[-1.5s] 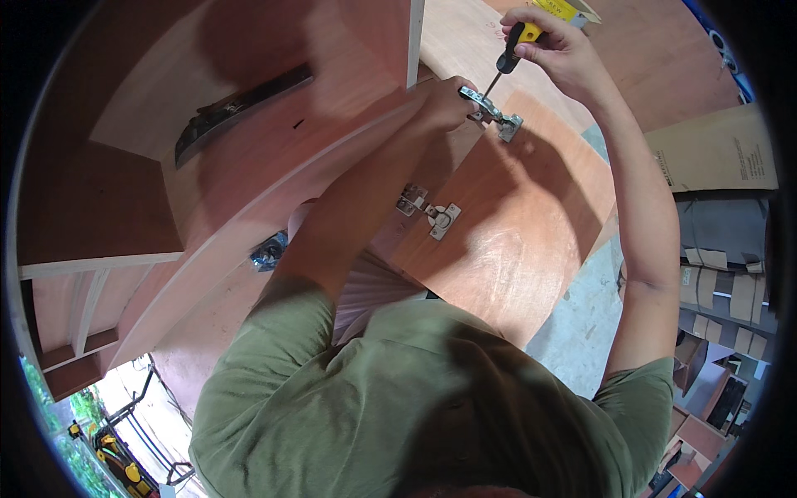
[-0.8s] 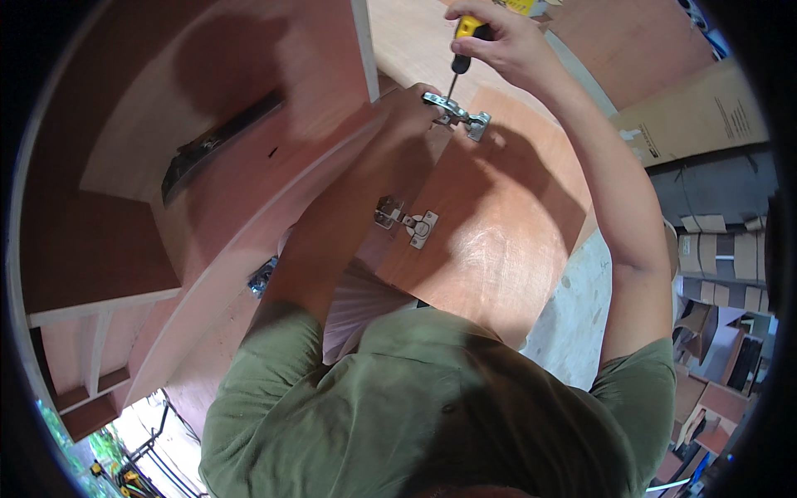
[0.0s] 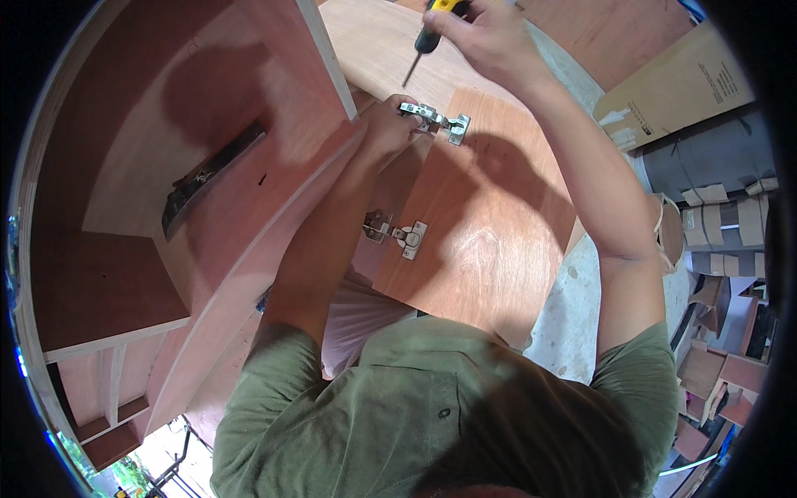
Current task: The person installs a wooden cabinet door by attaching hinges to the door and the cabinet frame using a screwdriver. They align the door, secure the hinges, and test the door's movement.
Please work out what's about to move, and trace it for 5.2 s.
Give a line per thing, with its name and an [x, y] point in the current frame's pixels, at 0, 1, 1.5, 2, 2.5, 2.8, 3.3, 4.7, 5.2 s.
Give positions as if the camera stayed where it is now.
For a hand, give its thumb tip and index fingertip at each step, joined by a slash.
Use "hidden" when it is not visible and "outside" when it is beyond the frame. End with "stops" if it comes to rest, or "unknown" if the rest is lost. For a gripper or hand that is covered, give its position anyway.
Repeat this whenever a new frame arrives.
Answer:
black and yellow screwdriver: [428, 37] [465, 66] [468, 65] [467, 64] [466, 65] [466, 65] hidden hidden hidden
plywood cabinet door with two metal hinges: [478, 224] [478, 222] [477, 223] [477, 223] [486, 216] [490, 214] [521, 143] [459, 50] [443, 64]
left hand: [420, 119]/[418, 105] [404, 117]/[398, 101] [393, 141]/[389, 132] [382, 194]/[383, 186] [374, 217]/[380, 214] [379, 219]/[382, 211] [358, 223]/[356, 203] [342, 88]/[342, 79] [333, 86]/[320, 76]
right hand: [427, 13]/outside [486, 79]/[496, 61] [488, 81]/[500, 59] [489, 78]/[502, 57] [579, 145]/[595, 144] [571, 187]/[560, 177] [647, 216]/[655, 167] [595, 93]/[619, 58] [588, 122]/[610, 79]

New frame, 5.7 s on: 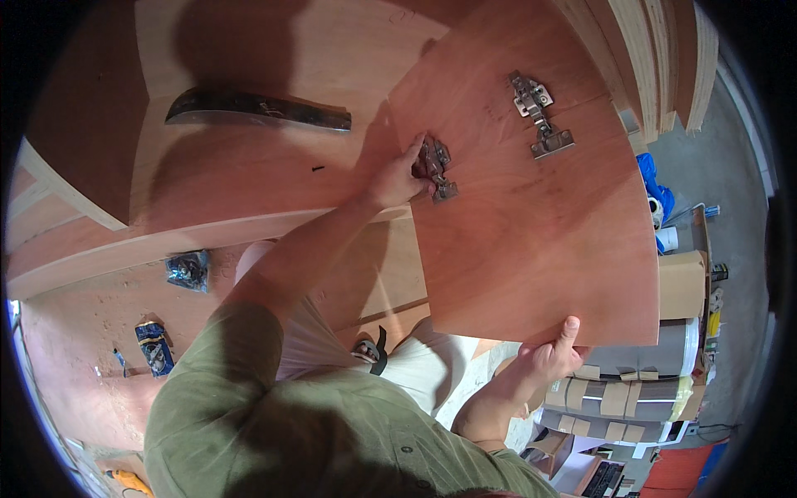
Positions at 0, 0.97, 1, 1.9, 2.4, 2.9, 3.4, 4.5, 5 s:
plywood cabinet door with two metal hinges: [542, 243] [543, 260] [544, 260] [547, 253] [547, 251] [548, 252] [549, 252] [556, 252] [558, 253]
left hand: [435, 189]/[421, 133] [436, 183]/[427, 139] [436, 182]/[428, 138] [432, 183]/[429, 131] [430, 180]/[426, 130] [430, 179]/[426, 129] [432, 180]/[427, 129] [506, 126]/[526, 70] [519, 137]/[515, 62]
right hand: [576, 318]/[596, 303] [541, 348]/[580, 319] [540, 350]/[579, 320] [540, 344]/[581, 312] [541, 344]/[582, 314] [543, 343]/[583, 313] [543, 340]/[580, 313] [536, 337]/[578, 307] [539, 336]/[581, 307]

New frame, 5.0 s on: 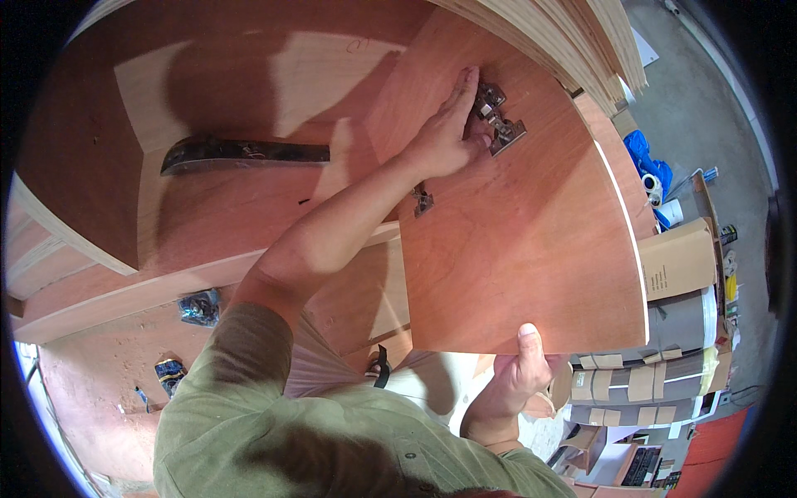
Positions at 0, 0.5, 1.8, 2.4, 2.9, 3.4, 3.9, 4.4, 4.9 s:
black and yellow screwdriver: hidden hidden [491, 215] [491, 215] [488, 213] [507, 214] [504, 247] stops
plywood cabinet door with two metal hinges: [527, 247] [526, 246] [467, 324] [450, 320] stops
left hand: [484, 141]/[466, 68] [479, 128]/[462, 60] [443, 238]/[438, 228] [414, 233]/[415, 221] [415, 230]/[417, 221] [422, 222]/[423, 222] [423, 218]/[422, 222] [423, 215]/[423, 224] [431, 219]/[431, 222]
right hand: [527, 332]/[568, 296] [534, 322]/[558, 297] [532, 317]/[518, 304] [508, 295]/[493, 291] [489, 233]/[502, 226] [518, 219]/[523, 213] [517, 248]/[521, 238] [518, 255]/[522, 245] [525, 230]/[530, 230]

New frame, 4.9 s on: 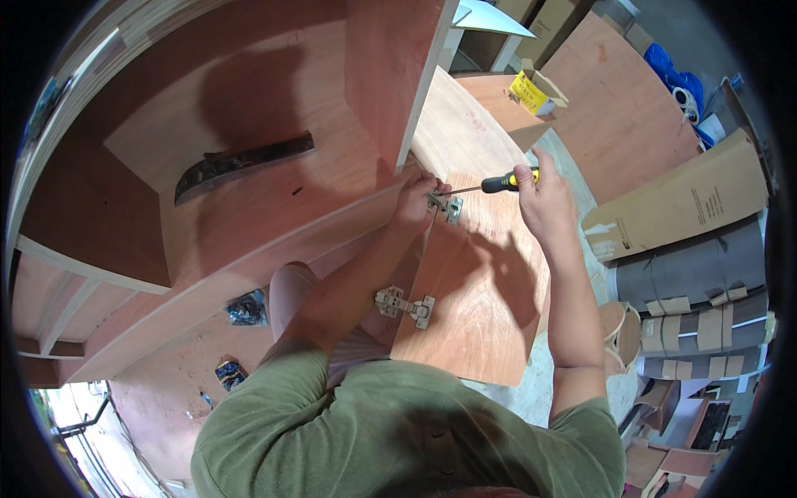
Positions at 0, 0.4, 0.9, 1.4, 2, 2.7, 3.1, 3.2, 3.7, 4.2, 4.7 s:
black and yellow screwdriver: [493, 184] [492, 187] [499, 188] [498, 188] [484, 172] [490, 180] [489, 179] [485, 180] [481, 179] stops
plywood cabinet door with two metal hinges: [473, 281] [477, 281] [481, 282] [483, 284] [465, 289] [486, 300] [476, 287] stops
left hand: [433, 177]/[434, 180] [435, 177]/[436, 181] [434, 177]/[433, 180] [433, 176]/[435, 180] [427, 174]/[431, 179] [450, 172]/[451, 175] [437, 178]/[439, 183] [432, 175]/[435, 181] stops
right hand: [523, 163]/[534, 162] [520, 171]/[519, 172] [524, 182]/[525, 178] [525, 179]/[522, 174] [517, 157]/[525, 147] [530, 161]/[522, 141] [526, 175]/[522, 163] [522, 170]/[521, 161] [516, 168]/[514, 165] [519, 162]/[523, 156] [512, 161]/[515, 155]

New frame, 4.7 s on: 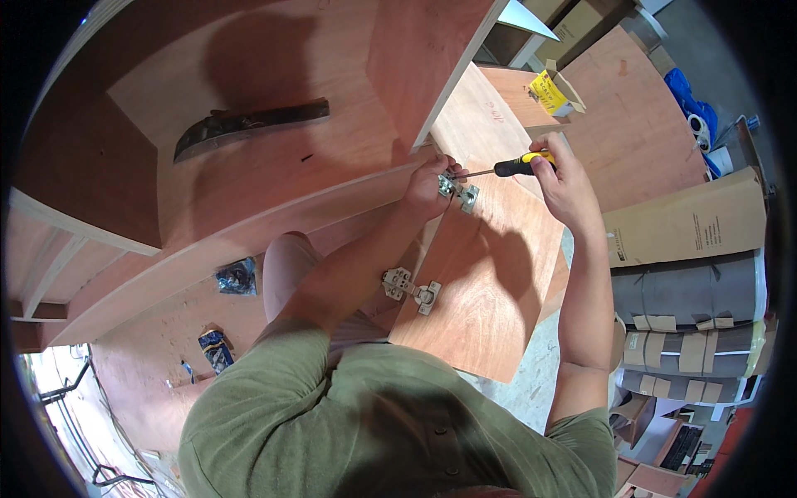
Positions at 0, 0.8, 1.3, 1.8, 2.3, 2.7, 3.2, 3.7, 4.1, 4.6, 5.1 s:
black and yellow screwdriver: [506, 168] [506, 170] [507, 165] [522, 236] [477, 298] [480, 298] [467, 303] [466, 298] [460, 300] [465, 298] [477, 289]
left hand: [443, 157]/[449, 163] [443, 156]/[448, 162] [445, 156]/[449, 161] [392, 182]/[420, 183] [392, 255]/[396, 272] [400, 255]/[396, 271] [409, 261]/[406, 277] stops
right hand: [537, 157]/[539, 151] [535, 148]/[538, 151] [533, 165]/[535, 148] [558, 229]/[570, 213] [506, 302]/[524, 286] [512, 303]/[529, 291] [489, 328]/[503, 306] [510, 313]/[505, 307] [501, 326]/[499, 315] [510, 313]/[509, 301] [515, 299]/[523, 290]

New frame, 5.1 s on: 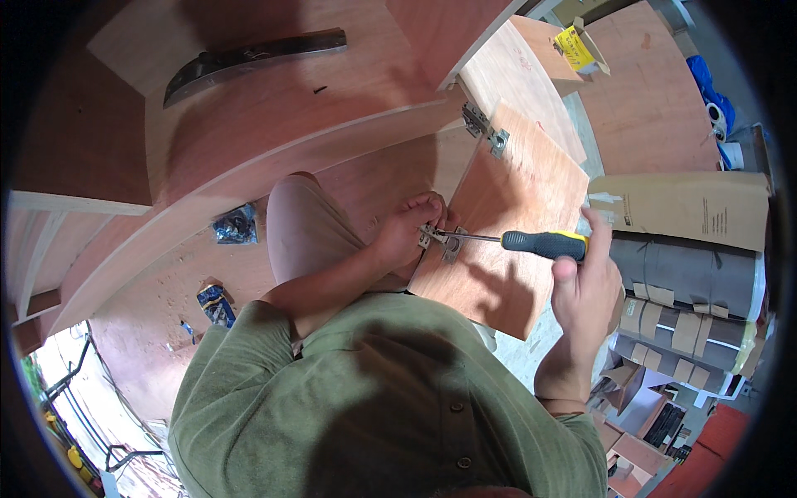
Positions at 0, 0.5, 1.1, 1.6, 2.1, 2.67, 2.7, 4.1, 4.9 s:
black and yellow screwdriver: [517, 242] [513, 248] [509, 255] [515, 253] [520, 242] [514, 250] [514, 251] [506, 262] [518, 255]
left hand: [435, 205]/[430, 222] [434, 201]/[429, 222] [419, 189]/[431, 218] [395, 181]/[441, 216] [402, 181]/[445, 217] [404, 181]/[444, 215] [404, 182]/[444, 215] [413, 184]/[442, 214] [412, 185]/[443, 216]
right hand: [558, 257]/[564, 248] [552, 263]/[556, 245] [551, 275]/[550, 252] [558, 271]/[558, 251] [566, 249]/[567, 237] [557, 258]/[560, 248] [555, 266]/[556, 253] [547, 296]/[543, 282] [553, 269]/[561, 257]

